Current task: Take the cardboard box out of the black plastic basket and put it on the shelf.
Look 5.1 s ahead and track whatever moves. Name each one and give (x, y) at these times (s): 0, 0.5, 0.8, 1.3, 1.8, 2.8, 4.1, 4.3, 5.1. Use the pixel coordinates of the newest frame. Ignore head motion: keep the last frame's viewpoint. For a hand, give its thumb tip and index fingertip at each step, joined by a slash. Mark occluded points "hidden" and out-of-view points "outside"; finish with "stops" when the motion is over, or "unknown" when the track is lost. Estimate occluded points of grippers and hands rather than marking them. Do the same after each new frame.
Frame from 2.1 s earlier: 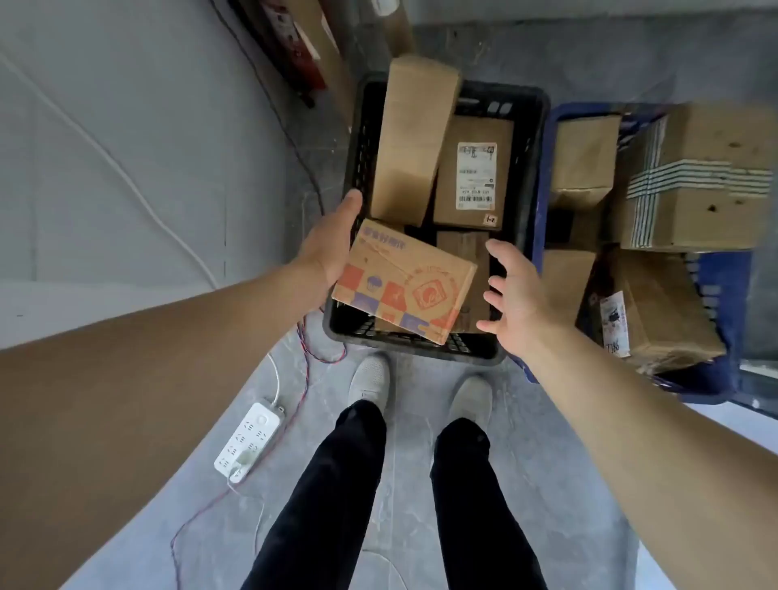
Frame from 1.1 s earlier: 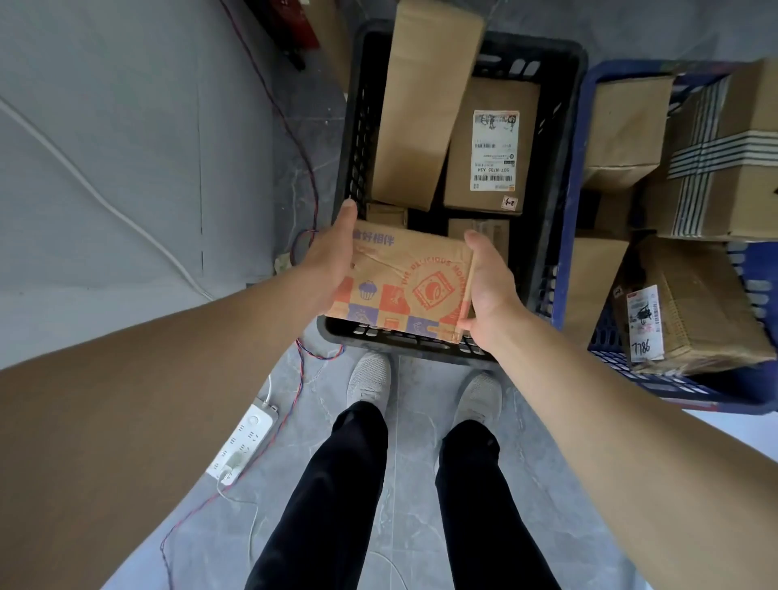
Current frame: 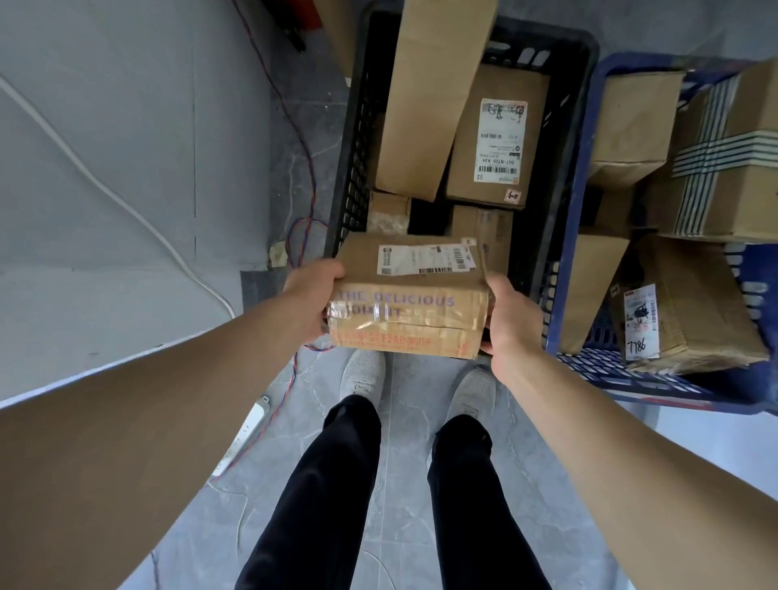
printed cardboard box labeled 1-1: (408, 294) (411, 277) (411, 276) (412, 277) (425, 267) (457, 283) hidden hidden hidden
left hand: (343, 277)/(347, 283) (341, 295)/(353, 272) (348, 284)/(350, 254) (361, 285)/(353, 249) (413, 321)/(365, 303) (375, 202)/(427, 264) unknown
right hand: (486, 275)/(477, 299) (493, 301)/(475, 282) (491, 298)/(478, 280) (493, 292)/(478, 280) (469, 256)/(502, 232) (560, 231)/(489, 245) unknown

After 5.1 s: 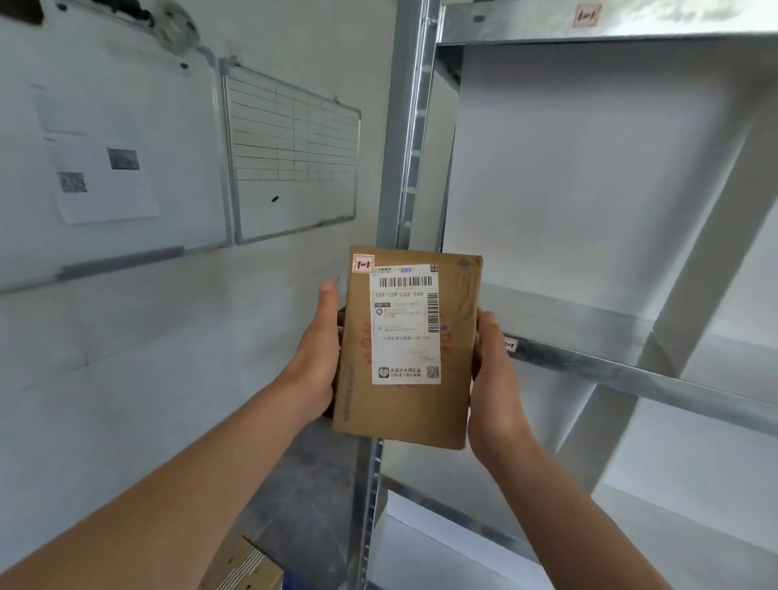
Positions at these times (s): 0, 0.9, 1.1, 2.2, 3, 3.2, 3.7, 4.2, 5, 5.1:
printed cardboard box labeled 1-1: (407, 347) (487, 247) (479, 247) stops
left hand: (327, 286)/(376, 318) (438, 184)/(467, 208) (439, 191)/(450, 210) (430, 235)/(445, 238) (247, 333)/(264, 336) (120, 418)/(147, 419) outside outside outside outside
right hand: (484, 316)/(439, 316) (553, 235)/(514, 226) (542, 239)/(514, 226) (549, 252)/(569, 237) (372, 319)/(336, 337) (266, 373)/(240, 396) (91, 512)/(64, 544) outside outside outside

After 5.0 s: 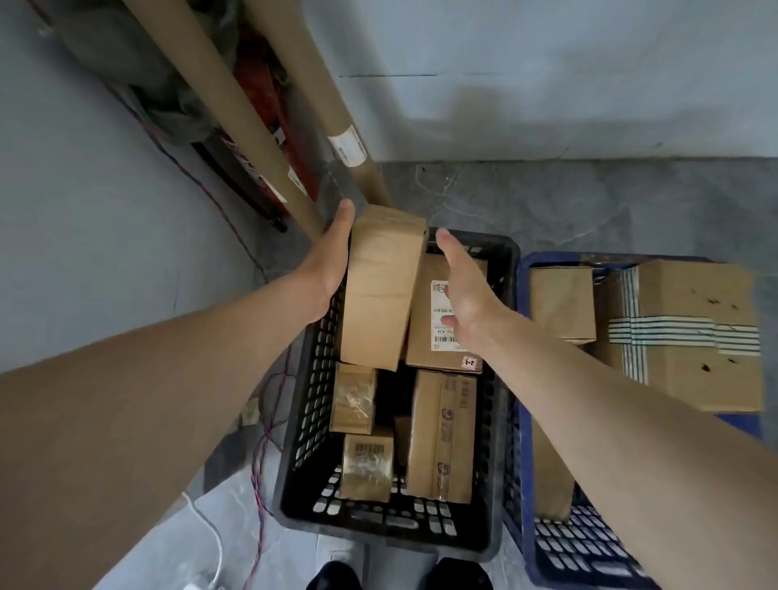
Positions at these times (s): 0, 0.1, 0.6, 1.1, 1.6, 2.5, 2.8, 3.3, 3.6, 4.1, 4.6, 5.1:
tall cardboard box labeled 1-2: (381, 287) (384, 288) (430, 361) (406, 409) (396, 412) (412, 376) (459, 362) outside hidden hidden hidden hidden
left hand: (350, 197)/(353, 225) (356, 200)/(371, 228) (351, 284)/(388, 322) (380, 382)/(386, 408) (357, 378)/(378, 405) (348, 325)/(402, 377) (389, 279)/(495, 401) unknown
right hand: (436, 230)/(445, 243) (426, 226)/(433, 239) (509, 334)/(472, 339) (445, 444)/(429, 428) (408, 401)/(413, 405) (458, 366)/(424, 369) (665, 393)/(531, 444) unknown

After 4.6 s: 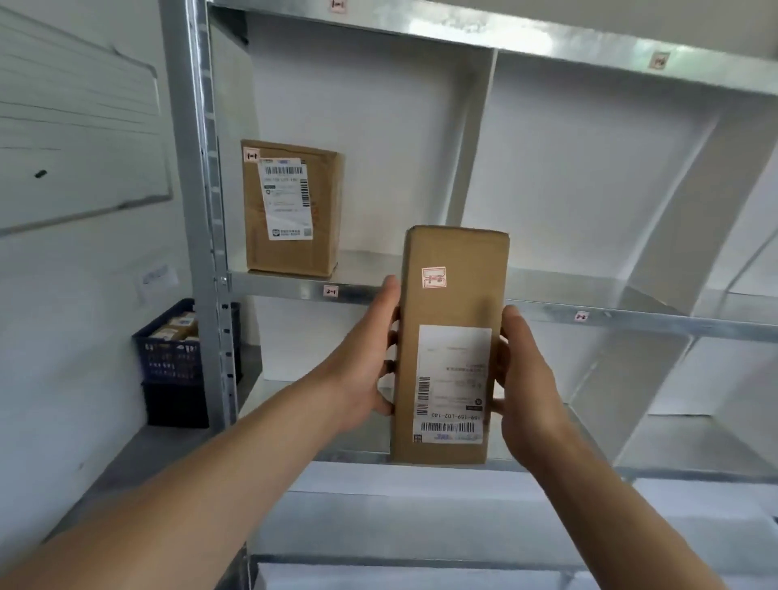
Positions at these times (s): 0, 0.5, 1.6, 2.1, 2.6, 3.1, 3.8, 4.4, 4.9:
tall cardboard box labeled 1-2: (449, 346) (580, 231) (523, 218) (524, 217) (524, 217) hidden hidden hidden hidden
left hand: (393, 279)/(434, 310) (545, 161)/(578, 201) (503, 178)/(528, 198) (517, 181)/(513, 186) (483, 201)/(459, 211) (103, 286)/(143, 298) outside outside outside
right hand: (508, 310)/(473, 317) (650, 199)/(600, 211) (554, 213)/(532, 220) (581, 215)/(572, 205) (551, 214)/(521, 206) (242, 259)/(206, 272) outside outside outside

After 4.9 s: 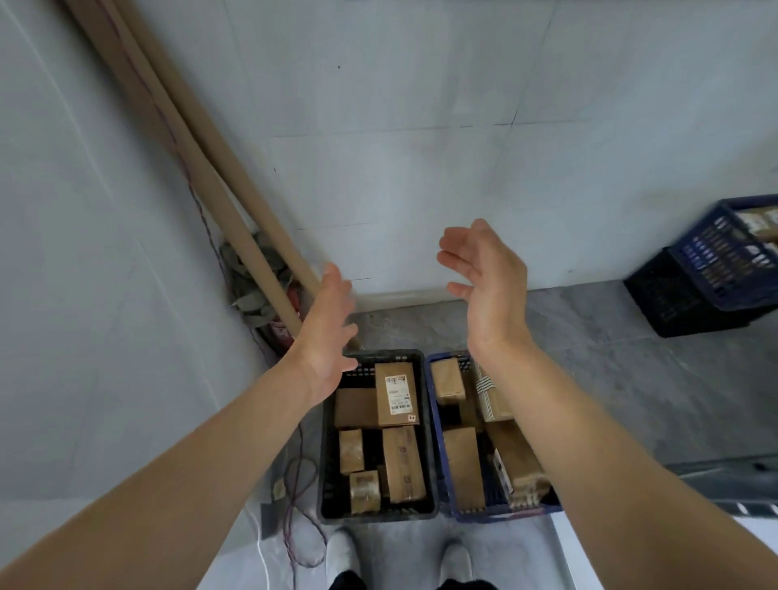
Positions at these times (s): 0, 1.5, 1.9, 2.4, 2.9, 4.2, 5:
small taped cardboard box labeled 2-2: (351, 450) (351, 450) (354, 445) (378, 443) (386, 461) (392, 464) (402, 474)
left hand: (328, 261)/(346, 278) (339, 425)/(339, 440) (340, 428)/(355, 436) (382, 436)/(389, 448) (395, 462)/(391, 462) (379, 455)/(384, 447) (385, 451)/(394, 455)
right hand: (476, 225)/(441, 231) (368, 430)/(370, 440) (362, 429)/(357, 437) (409, 437)/(393, 451) (415, 473)/(421, 469) (408, 446)/(404, 461) (413, 459)/(410, 457)

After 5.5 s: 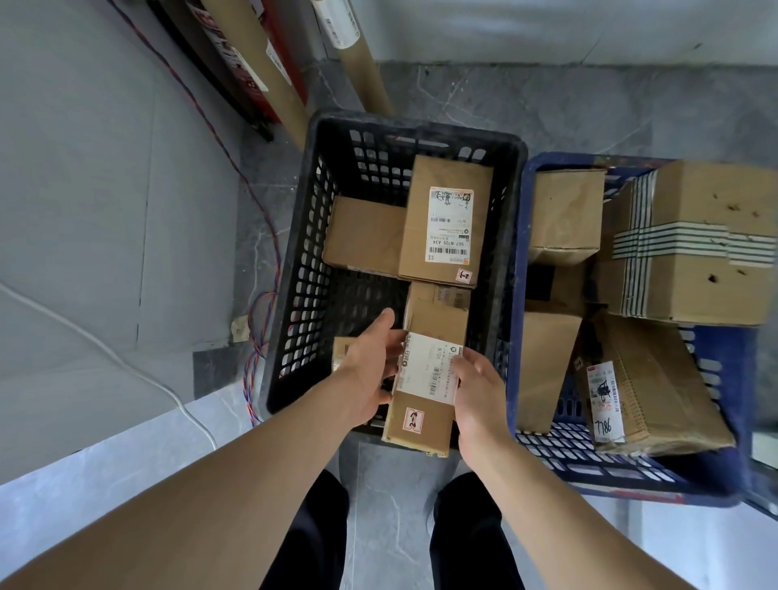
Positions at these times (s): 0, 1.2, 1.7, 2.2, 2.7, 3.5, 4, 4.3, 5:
small taped cardboard box labeled 2-2: (428, 378) (429, 347) (547, 229) hidden hidden hidden hidden hidden hidden
left hand: (389, 313)/(425, 341) (349, 269)/(371, 322) outside/(436, 119) unknown
right hand: (458, 354)/(448, 344) (488, 298)/(492, 309) (713, 219)/(664, 245) unknown

